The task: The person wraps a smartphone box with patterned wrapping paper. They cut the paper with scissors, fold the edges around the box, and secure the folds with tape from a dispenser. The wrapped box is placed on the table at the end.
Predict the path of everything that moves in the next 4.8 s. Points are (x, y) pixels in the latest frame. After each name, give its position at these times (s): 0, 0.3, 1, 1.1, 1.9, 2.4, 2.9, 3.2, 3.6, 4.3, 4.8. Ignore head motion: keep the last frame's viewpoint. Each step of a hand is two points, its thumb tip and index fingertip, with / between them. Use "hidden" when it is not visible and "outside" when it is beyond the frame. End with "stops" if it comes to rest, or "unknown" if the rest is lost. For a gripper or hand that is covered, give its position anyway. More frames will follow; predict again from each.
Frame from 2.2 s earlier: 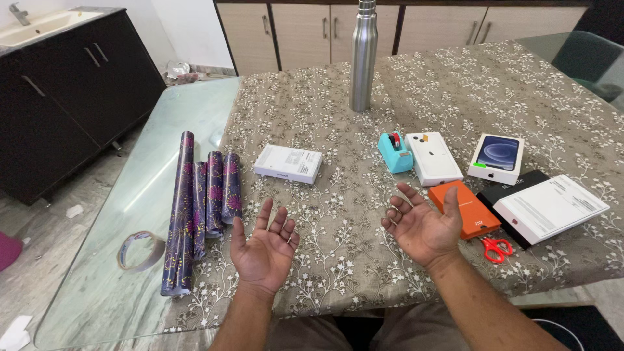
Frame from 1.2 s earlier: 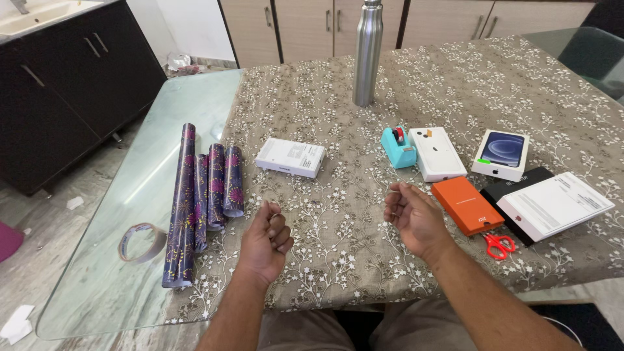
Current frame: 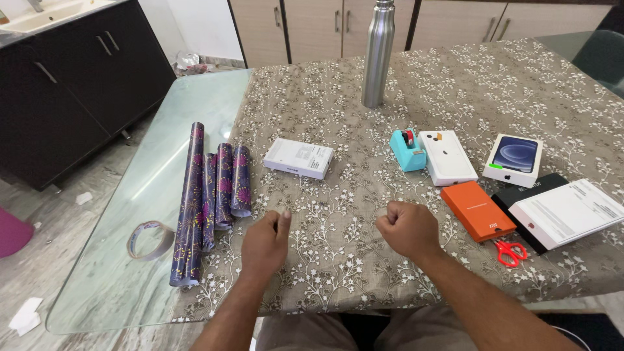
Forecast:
white iPhone box with blue-green phone picture: (298, 158) (298, 158) (298, 158) (298, 158) (319, 175) (325, 207) (326, 228) stops
sheet of purple patterned wrapping paper: (210, 202) (210, 202) (210, 202) (210, 202) (210, 202) (210, 202) (210, 202) (210, 202) (210, 202) (210, 202) (205, 189)
left hand: (287, 213)/(279, 233) (301, 215)/(290, 215) (295, 196)/(261, 167) (293, 193)/(260, 163) (300, 198)/(270, 165) (297, 206)/(277, 188) (294, 223)/(289, 204) (329, 246)/(324, 217) (305, 248)/(279, 214) (273, 225)/(257, 206) (232, 231)/(208, 207)
right hand: (384, 219)/(396, 228) (377, 215)/(390, 224) (343, 231)/(353, 187) (339, 231)/(353, 184) (347, 205)/(375, 160) (354, 208)/(366, 182) (349, 231)/(357, 209) (336, 247)/(333, 215) (339, 250)/(342, 206) stops

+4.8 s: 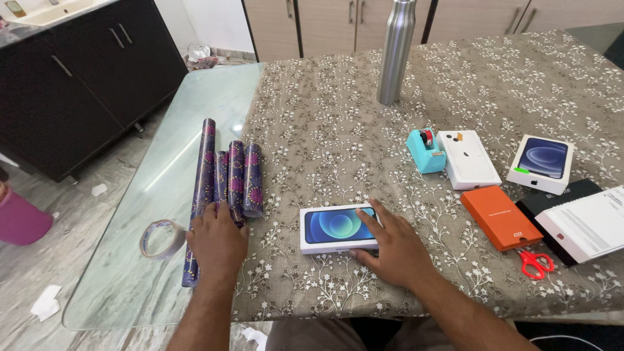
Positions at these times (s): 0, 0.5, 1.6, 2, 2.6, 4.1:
white iPhone box with blue-green phone picture: (339, 228) (339, 228) (339, 228) (341, 227) (429, 178) (409, 198)
sheet of purple patterned wrapping paper: (220, 193) (218, 194) (202, 183) (255, 167) (371, 217) (341, 220)
left hand: (245, 229)/(221, 204) (221, 220)/(219, 201) (196, 214)/(186, 202) (241, 204)/(227, 198) (307, 241)/(312, 237) (312, 251)/(299, 223)
right hand: (353, 253)/(358, 208) (353, 253)/(359, 208) (353, 252)/(358, 206) (353, 259)/(363, 212) (433, 205)/(435, 194) (351, 260)/(351, 246)

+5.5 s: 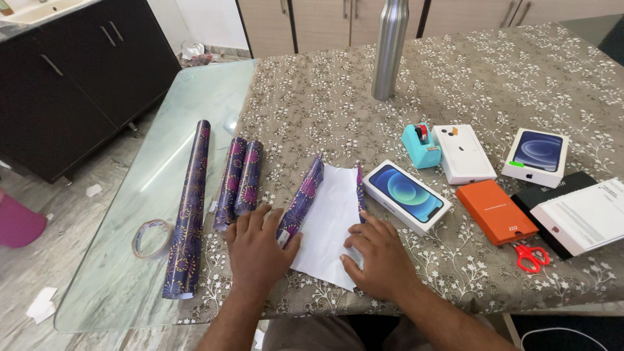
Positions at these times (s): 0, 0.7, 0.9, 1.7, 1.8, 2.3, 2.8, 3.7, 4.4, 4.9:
white iPhone box with blue-green phone picture: (406, 196) (406, 196) (406, 194) (385, 203) (383, 214) (371, 234) (355, 233) (339, 230) (341, 229) (341, 223)
sheet of purple patterned wrapping paper: (325, 224) (326, 232) (335, 231) (339, 240) (354, 252) (346, 258) (342, 257) (340, 255) (339, 253) (342, 245)
left hand: (294, 236)/(278, 212) (278, 225)/(288, 204) (283, 230)/(301, 208) (338, 267)/(318, 227) (336, 281)/(324, 235) (327, 260)/(299, 230) (325, 270)/(294, 219) (316, 262)/(295, 217) (317, 263)/(296, 216) (284, 296)/(284, 271)
right hand: (344, 257)/(350, 247) (388, 227)/(386, 207) (408, 224)/(426, 182) (400, 238)/(402, 200) (402, 247)/(396, 209) (395, 266)/(380, 226) (380, 263)/(368, 221) (377, 234)/(371, 214) (381, 231)/(376, 212) (409, 238)/(403, 226)

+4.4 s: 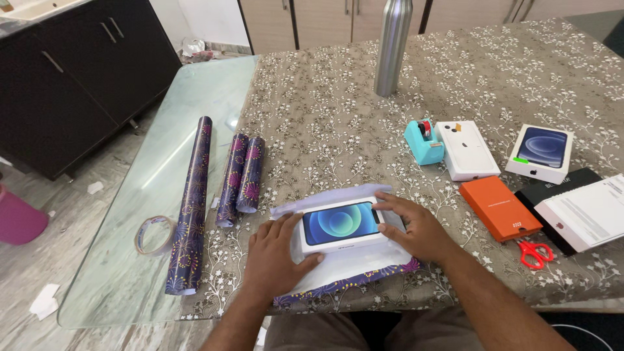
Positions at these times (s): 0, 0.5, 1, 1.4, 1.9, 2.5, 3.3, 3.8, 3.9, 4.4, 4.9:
white iPhone box with blue-green phone picture: (340, 225) (341, 219) (341, 219) (341, 219) (341, 219) (341, 219) (341, 219) (340, 217) (340, 218) (313, 192) (262, 196)
sheet of purple patterned wrapping paper: (339, 250) (342, 242) (339, 229) (340, 225) (338, 220) (337, 218) (341, 229) (338, 247) (338, 245) (347, 228) (342, 241)
left hand: (317, 260)/(296, 213) (284, 293)/(283, 268) (279, 227)/(277, 223) (282, 221)/(276, 217) (278, 214)/(267, 200) (278, 212)/(264, 201) (250, 216)/(282, 208) (315, 247)/(308, 205) (320, 249)/(311, 200) (308, 221)/(278, 193) (271, 223)/(234, 215)
right hand: (381, 227)/(375, 208) (409, 234)/(403, 222) (398, 216)/(399, 215) (388, 198)/(387, 192) (386, 198)/(390, 176) (383, 197)/(389, 178) (444, 175)/(404, 187) (376, 273)/(375, 254) (373, 282)/(370, 258) (370, 275)/(367, 251) (369, 287)/(366, 257)

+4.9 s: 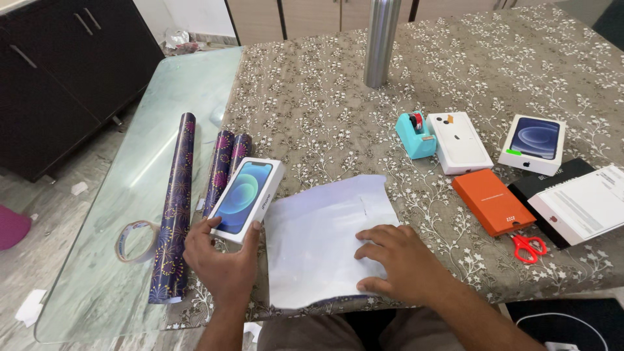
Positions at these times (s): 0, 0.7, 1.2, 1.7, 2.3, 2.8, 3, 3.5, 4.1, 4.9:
white iPhone box with blue-green phone picture: (246, 199) (253, 206) stops
sheet of purple patterned wrapping paper: (331, 242) (371, 219) (358, 230) (351, 224) (350, 216) (340, 222) (334, 222) (328, 215) (320, 207) (319, 207)
red-handled scissors: (526, 245) (526, 245) (526, 245) (526, 245) (526, 245) (526, 245) (526, 245) (520, 243) (515, 254) (508, 268)
left hand: (256, 227)/(216, 220) (267, 233)/(231, 219) (283, 232)/(262, 216) (319, 260)/(305, 225) (337, 254)/(343, 225) (394, 260)/(388, 223) (383, 251)/(375, 216) unknown
right hand: (360, 289)/(357, 257) (377, 265)/(385, 235) (380, 253)/(380, 218) (377, 248)/(389, 209) (393, 240)/(393, 212) (417, 225)/(405, 208) (444, 218)/(439, 209) (527, 254)/(532, 244) (522, 266)/(525, 245) (511, 272)/(503, 256)

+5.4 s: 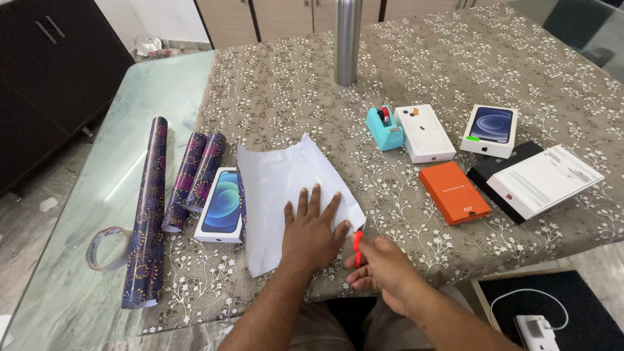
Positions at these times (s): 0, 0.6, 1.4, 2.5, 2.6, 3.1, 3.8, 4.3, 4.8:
sheet of purple patterned wrapping paper: (294, 201) (295, 200) (296, 200) (301, 200) (299, 202) (297, 201) (291, 226) stops
red-handled scissors: (359, 243) (349, 241) (350, 238) (392, 209) (386, 214) (410, 206) (378, 214) (373, 207) (377, 205)
left hand: (347, 224)/(337, 193) (346, 223)/(337, 193) (347, 224)/(336, 193) (350, 236)/(343, 201) (346, 241)/(340, 200) (325, 250)/(338, 218) (356, 223)/(345, 186) (357, 225)/(352, 187) (357, 224)/(353, 189)
right hand: (358, 235)/(354, 248) (345, 233)/(345, 253) (344, 231)/(345, 246) (384, 207)/(394, 198) (380, 215)/(388, 203) (416, 206)/(399, 206) (369, 225)/(383, 209) (372, 210)/(379, 209) (373, 204)/(380, 210)

